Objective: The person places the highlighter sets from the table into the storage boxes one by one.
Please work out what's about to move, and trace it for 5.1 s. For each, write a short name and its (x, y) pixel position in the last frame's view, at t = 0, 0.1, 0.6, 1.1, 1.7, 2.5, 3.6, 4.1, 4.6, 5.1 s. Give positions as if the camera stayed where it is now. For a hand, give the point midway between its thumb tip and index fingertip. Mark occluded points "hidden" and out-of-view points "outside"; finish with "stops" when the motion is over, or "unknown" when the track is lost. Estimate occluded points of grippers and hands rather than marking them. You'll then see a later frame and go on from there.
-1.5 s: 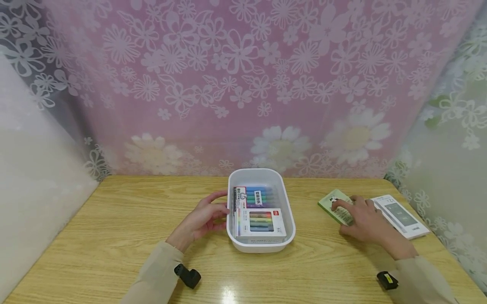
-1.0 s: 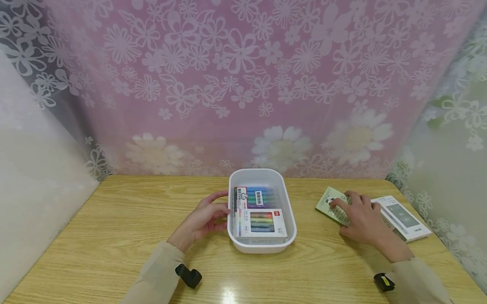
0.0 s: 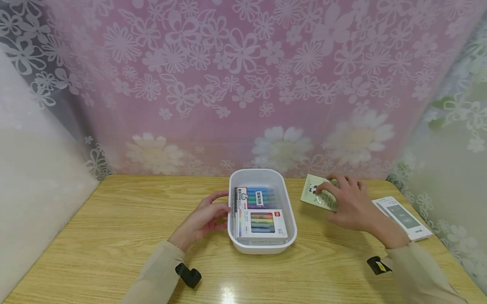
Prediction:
green panda highlighter box: (323, 194) (321, 193) (309, 187) (291, 182) (272, 183) (261, 190) (258, 196) stops
right hand: (328, 202) (325, 201) (317, 195) (298, 191) (278, 193) (265, 199) (265, 205) (265, 203) (265, 194) (273, 195)

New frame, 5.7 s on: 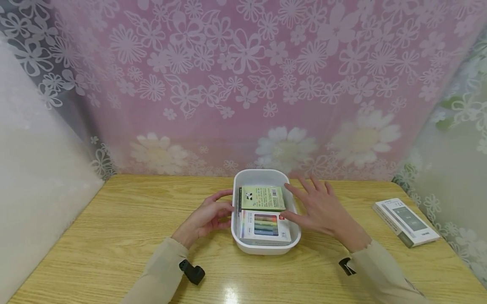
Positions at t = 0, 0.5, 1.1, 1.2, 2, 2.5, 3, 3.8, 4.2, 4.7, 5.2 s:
white highlighter box with gray window: (406, 221) (406, 221) (406, 221) (406, 221) (406, 221) (406, 221) (406, 221) (404, 220) (402, 222) (393, 220) (383, 213)
right hand: (289, 199) (301, 200) (313, 199) (316, 200) (339, 204) (355, 207) (369, 209) (395, 216) (394, 218) (388, 217) (378, 213)

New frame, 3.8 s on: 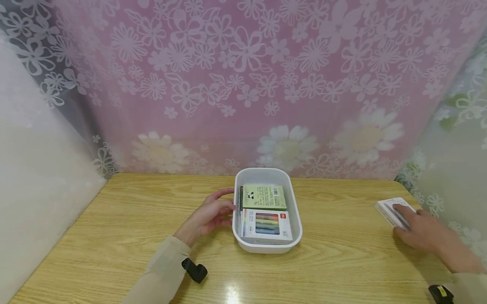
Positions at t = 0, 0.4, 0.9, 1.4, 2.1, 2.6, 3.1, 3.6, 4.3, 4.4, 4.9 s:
white highlighter box with gray window: (407, 220) (404, 222) (395, 220) (386, 212) (374, 207) (364, 204) (354, 200) (343, 196) (331, 190) (328, 189) (314, 183)
right hand: (398, 215) (397, 217) (391, 216) (381, 212) (370, 207) (362, 204) (353, 201) (345, 198) (334, 193) (332, 192) (319, 186)

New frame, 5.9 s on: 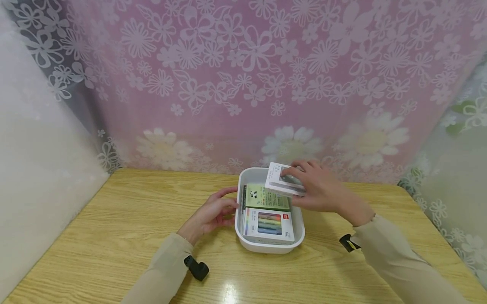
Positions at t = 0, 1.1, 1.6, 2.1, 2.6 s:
white highlighter box with gray window: (291, 181) (269, 189) stops
right hand: (292, 187) (273, 195) (272, 196) stops

